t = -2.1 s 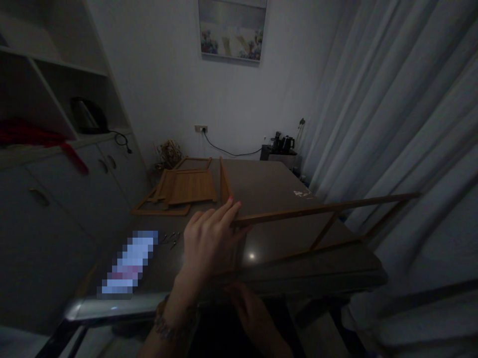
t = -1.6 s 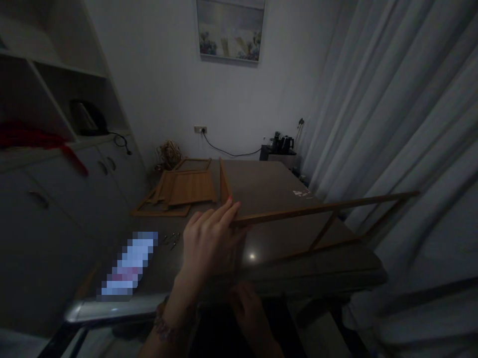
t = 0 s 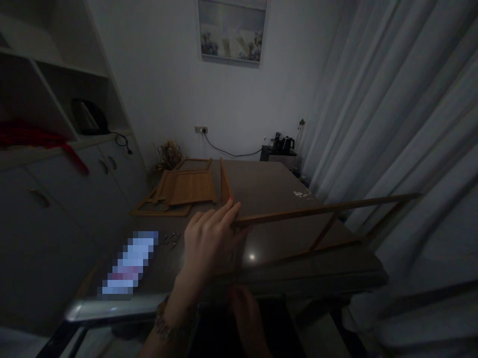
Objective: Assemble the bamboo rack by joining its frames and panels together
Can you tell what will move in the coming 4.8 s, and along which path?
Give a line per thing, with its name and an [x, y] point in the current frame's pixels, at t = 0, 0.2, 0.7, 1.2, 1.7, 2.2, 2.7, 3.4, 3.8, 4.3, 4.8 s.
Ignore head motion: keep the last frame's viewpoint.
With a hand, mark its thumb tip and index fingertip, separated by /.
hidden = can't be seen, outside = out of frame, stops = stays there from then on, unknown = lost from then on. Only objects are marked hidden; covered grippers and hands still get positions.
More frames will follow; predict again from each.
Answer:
right hand: [234, 292]/[228, 295] [240, 287]/[233, 287] [236, 289]/[237, 286] [238, 288]/[235, 283] [236, 287]/[237, 290] [234, 289]/[235, 299] [234, 292]/[236, 283] [237, 289]/[237, 282] [238, 288]/[238, 283] [247, 284]/[239, 289] [238, 292]/[237, 285]

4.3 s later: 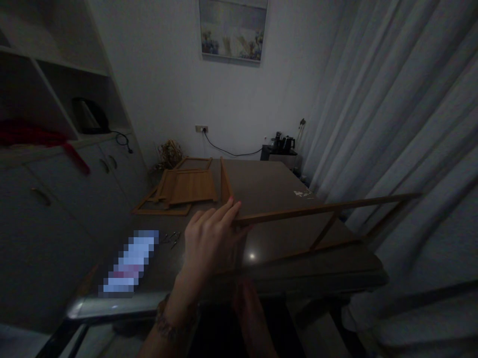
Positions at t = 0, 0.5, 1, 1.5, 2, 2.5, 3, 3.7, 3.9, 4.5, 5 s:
right hand: [247, 283]/[239, 288] [238, 291]/[237, 283] [238, 293]/[234, 288] [240, 292]/[235, 288] [241, 292]/[236, 288] [238, 292]/[230, 290] [235, 290]/[234, 282] [238, 287]/[238, 279] [236, 288]/[238, 279] [237, 288]/[238, 280] [241, 284]/[237, 285]

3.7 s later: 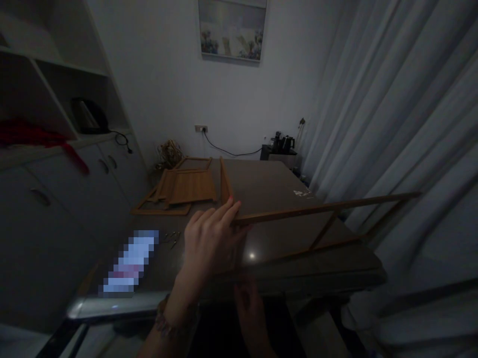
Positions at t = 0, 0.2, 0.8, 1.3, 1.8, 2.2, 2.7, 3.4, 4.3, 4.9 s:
right hand: [238, 287]/[238, 278] [236, 288]/[238, 279] [237, 287]/[238, 280] [241, 284]/[237, 285] [238, 286]/[231, 287] [251, 283]/[229, 285] [233, 289]/[228, 292] [231, 291]/[233, 281] [241, 286]/[237, 281] [237, 288]/[238, 284]

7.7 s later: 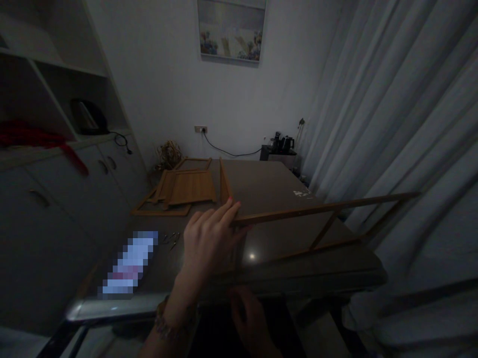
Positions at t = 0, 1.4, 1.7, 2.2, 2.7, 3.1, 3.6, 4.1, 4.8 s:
right hand: [236, 302]/[229, 295] [241, 288]/[241, 281] [238, 294]/[233, 285] [231, 298]/[229, 300] [236, 296]/[231, 293] [236, 297]/[236, 281] [242, 288]/[236, 284] [234, 298]/[233, 284] [248, 292]/[238, 291]

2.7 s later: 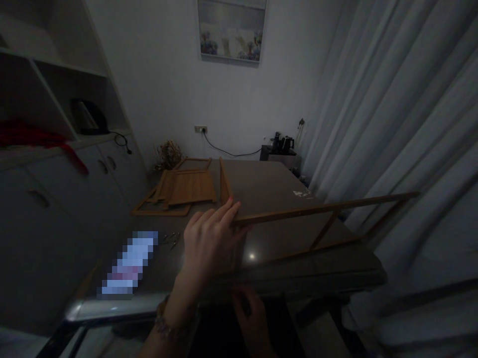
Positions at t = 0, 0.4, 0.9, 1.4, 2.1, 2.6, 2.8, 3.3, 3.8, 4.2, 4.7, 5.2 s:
right hand: [236, 296]/[231, 293] [236, 297]/[236, 281] [242, 288]/[236, 284] [234, 298]/[233, 284] [248, 291]/[238, 291] [250, 299]/[238, 290] [248, 296]/[234, 290] [231, 301]/[231, 293] [233, 298]/[237, 283] [235, 299]/[235, 298] [237, 297]/[236, 304] [240, 293]/[238, 302]

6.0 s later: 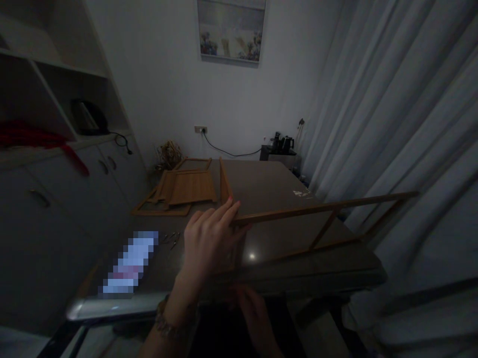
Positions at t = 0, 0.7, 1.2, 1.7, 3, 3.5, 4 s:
right hand: [240, 288]/[230, 292] [234, 296]/[225, 293] [238, 300]/[229, 293] [231, 304]/[232, 302] [234, 305]/[227, 291] [236, 301]/[226, 294] [234, 299]/[230, 296]

